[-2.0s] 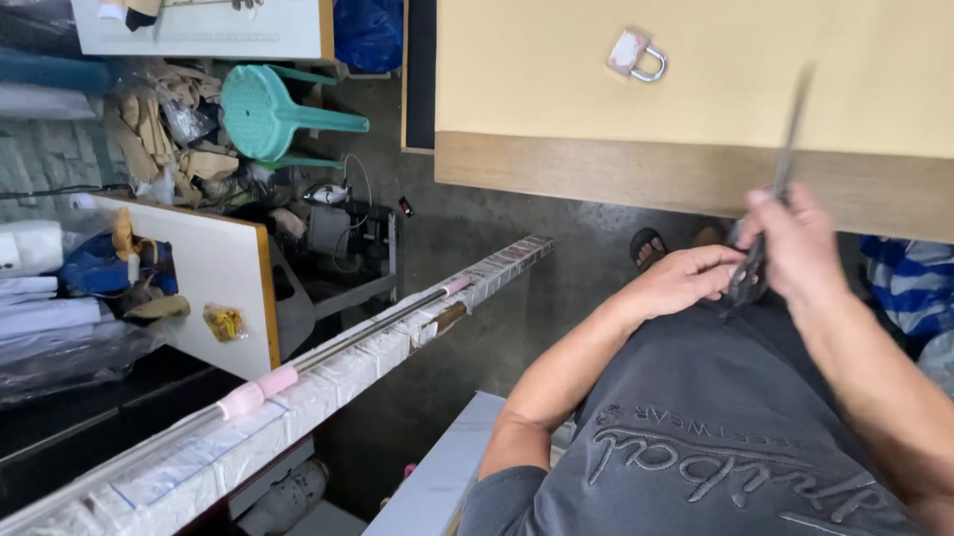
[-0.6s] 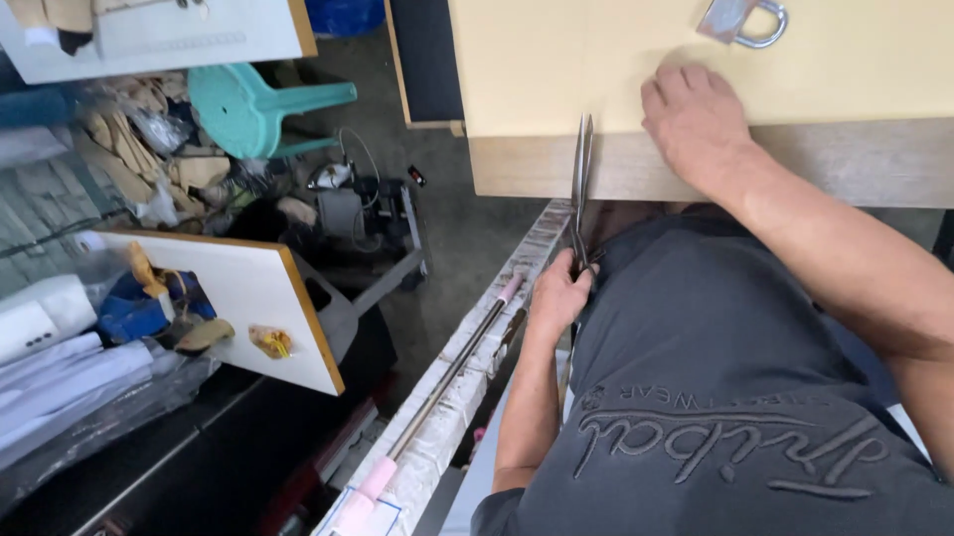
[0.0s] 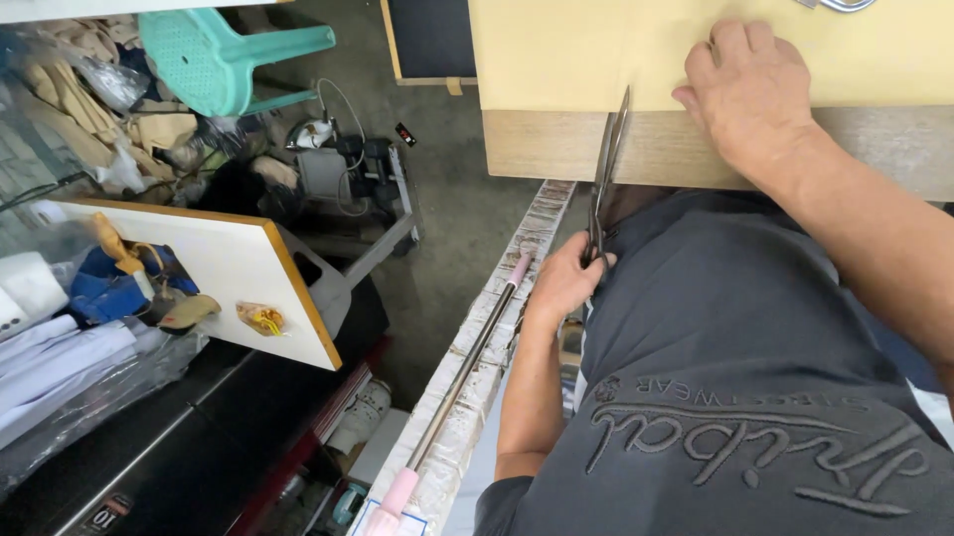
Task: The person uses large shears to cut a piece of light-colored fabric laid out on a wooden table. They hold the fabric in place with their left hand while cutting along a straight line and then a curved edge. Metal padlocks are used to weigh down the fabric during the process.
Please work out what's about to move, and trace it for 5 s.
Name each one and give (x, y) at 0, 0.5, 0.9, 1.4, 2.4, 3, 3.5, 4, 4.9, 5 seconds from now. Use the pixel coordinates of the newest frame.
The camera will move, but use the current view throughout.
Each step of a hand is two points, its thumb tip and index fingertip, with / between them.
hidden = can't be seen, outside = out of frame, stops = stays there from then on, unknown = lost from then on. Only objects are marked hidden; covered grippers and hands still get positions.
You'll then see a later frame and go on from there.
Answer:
large metal shears with black handles: (601, 191) (605, 176) (604, 175) (604, 171) (612, 114) (618, 75) (621, 43) (626, 2) outside outside
left hand: (608, 258)/(597, 260) (610, 246)/(611, 230) (607, 246)/(612, 234) (606, 243)/(612, 238) (616, 193)/(618, 184) (619, 161)/(622, 155) (621, 135)/(623, 127) (626, 104)/(627, 101) (645, 30)/(643, 32) (647, 22)/(645, 27)
right hand: (678, 97)/(708, 60) (674, 93)/(707, 57) (671, 96)/(705, 58) (671, 95)/(681, 16) stops

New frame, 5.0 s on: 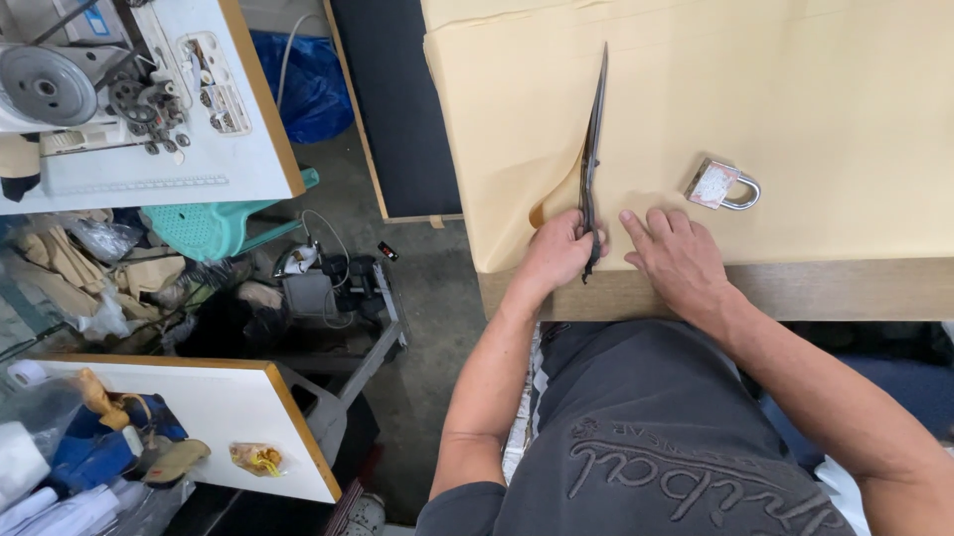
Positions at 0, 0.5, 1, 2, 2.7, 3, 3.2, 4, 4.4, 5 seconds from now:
large metal shears with black handles: (590, 161) (603, 141) (603, 141) (601, 153) (552, 129) (521, 89) (510, 50) (507, 18) (517, 13) (484, 70)
pale yellow fabric: (698, 128) (698, 128) (698, 128) (698, 128) (738, 129) (718, 132) (723, 134) (632, 118) stops
left hand: (605, 233)/(604, 231) (626, 214)/(621, 221) (626, 213)/(626, 213) (613, 215)/(624, 215) (542, 202)/(541, 200) (480, 162)/(490, 161) (447, 103)/(451, 117) (434, 57)/(422, 48) (441, 44)/(438, 48) (430, 120)/(435, 129)
right hand: (630, 257)/(627, 216) (630, 257)/(628, 217) (631, 259)/(629, 217) (597, 128)/(589, 84) (616, 150)/(637, 54) (611, 149)/(629, 61) (613, 145)/(628, 64) (615, 141)/(629, 53) (648, 99)/(691, 16) (659, 115)/(720, 26)

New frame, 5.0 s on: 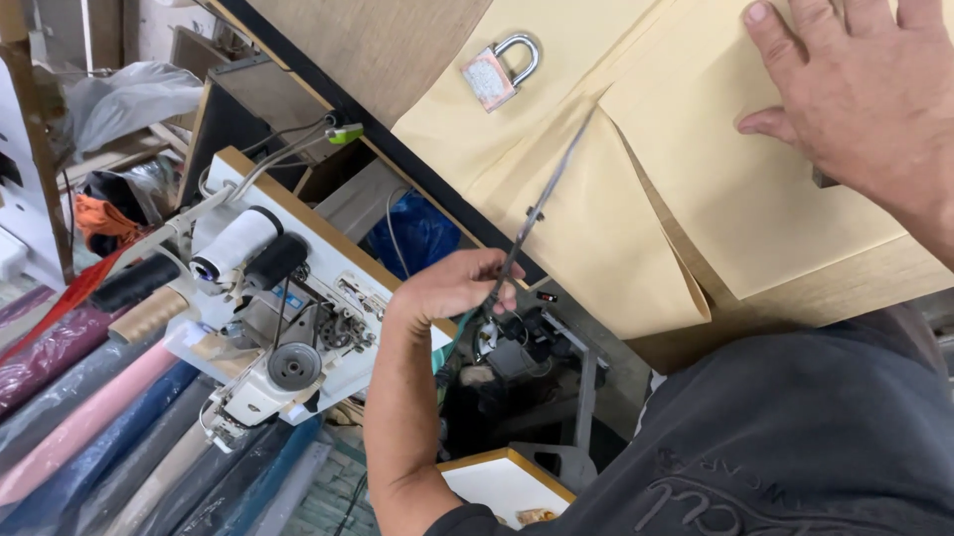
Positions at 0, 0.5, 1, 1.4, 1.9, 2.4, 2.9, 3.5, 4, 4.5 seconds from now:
large metal shears with black handles: (534, 214) (578, 233) (529, 188) (516, 172) (532, 160) (549, 145) (575, 120) (624, 75) (660, 41) (690, 14)
left hand: (515, 294)/(524, 284) (562, 311)/(576, 289) (499, 263)/(515, 251) (462, 237)/(487, 238) (478, 227)/(507, 223) (497, 218)/(520, 218) (527, 199)/(544, 192) (574, 164)/(579, 158) (612, 141)/(605, 140) (644, 117)/(627, 121)
right hand: (742, 128)/outside (749, 133)/outside (734, 129)/outside (739, 123)/outside (743, 124)/outside (739, 126)/(742, 10) (739, 128)/(742, 11) (740, 128)/(742, 10) (749, 121)/(752, 14) (749, 120)/(752, 14)

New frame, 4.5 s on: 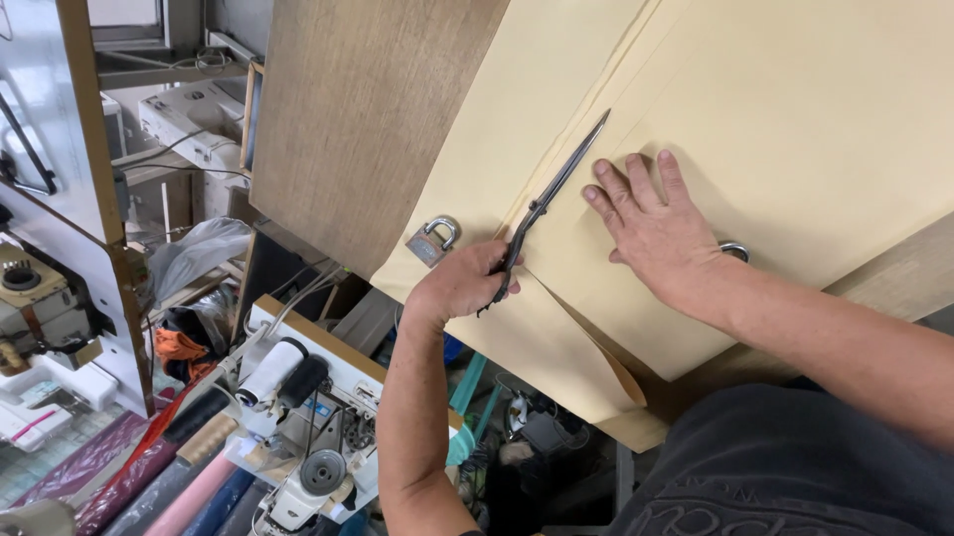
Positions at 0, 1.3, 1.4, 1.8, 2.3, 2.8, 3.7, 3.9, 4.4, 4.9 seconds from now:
large metal shears with black handles: (538, 208) (581, 144) (581, 142) (603, 121) (622, 99) (649, 67) outside outside outside outside
left hand: (519, 280)/(517, 277) (531, 220)/(557, 215) (532, 217)/(557, 214) (578, 205)/(573, 205) (606, 189)/(594, 187) (601, 148)/(619, 151) (661, 86)/(667, 94) (683, 64)/(686, 71) (714, 33)/(718, 40) (743, 29)/(741, 36)
right hand: (617, 256)/(594, 191) (712, 120)/(723, 19) (712, 123)/(722, 15) (714, 120)/(724, 22) (738, 90)/(739, 14) outside outside outside outside outside

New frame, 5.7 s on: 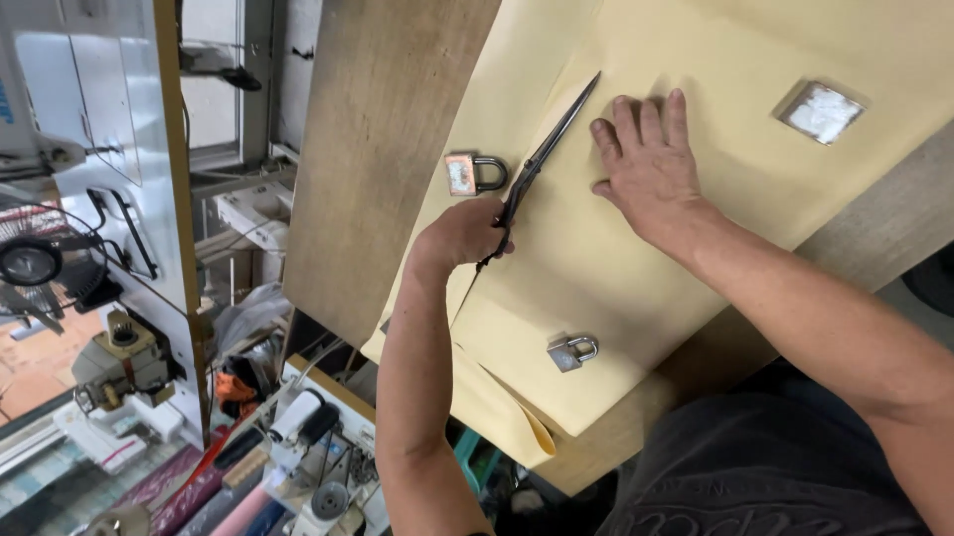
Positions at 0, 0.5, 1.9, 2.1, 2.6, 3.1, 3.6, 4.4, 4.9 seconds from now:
large metal shears with black handles: (531, 168) (490, 130) (496, 58) (497, 60) (508, 32) (513, 29) (511, 35) stops
left hand: (493, 236)/(507, 237) (439, 187)/(443, 174) (391, 79)/(412, 80) (393, 80)/(410, 84) (406, 32)/(425, 15) (406, 19)/outside (398, 37)/outside (403, 38)/(444, 7) (407, 40)/(441, 10)
right hand: (596, 190)/(597, 119) (589, 196)/(588, 125) (592, 195)/(588, 133) (592, 197)/(587, 135) (598, 210)/(587, 125) stops

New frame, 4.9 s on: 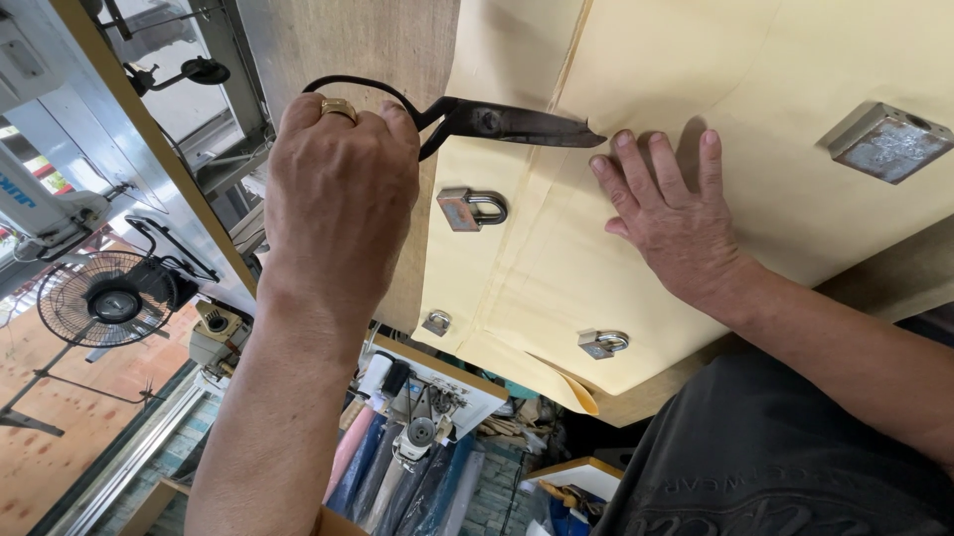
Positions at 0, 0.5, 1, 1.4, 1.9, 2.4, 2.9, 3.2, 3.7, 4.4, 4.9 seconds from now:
large metal shears with black handles: (479, 121) (482, 117) (465, 150) (468, 152) (469, 147) (472, 145) (477, 154) (485, 157) (496, 163) (514, 171) (528, 173)
left hand: (356, 163)/(383, 110) (351, 160)/(385, 100) (364, 229)/(380, 194) (376, 212)/(398, 197) (384, 214)/(400, 192) (378, 209)/(402, 192) (385, 214)/(406, 207) (401, 214)/(417, 213) (417, 222)/(433, 218) (448, 232)/(455, 225) (452, 231)/(471, 220)
right hand: (618, 232)/(593, 156) (617, 231)/(593, 157) (599, 220)/(595, 155) (623, 217)/(627, 159) (625, 213)/(629, 155) (624, 210)/(628, 155) (625, 210)/(629, 154) (627, 209)/(631, 153) (628, 209)/(632, 152) (645, 213)/(658, 153) (662, 200)/(693, 131)

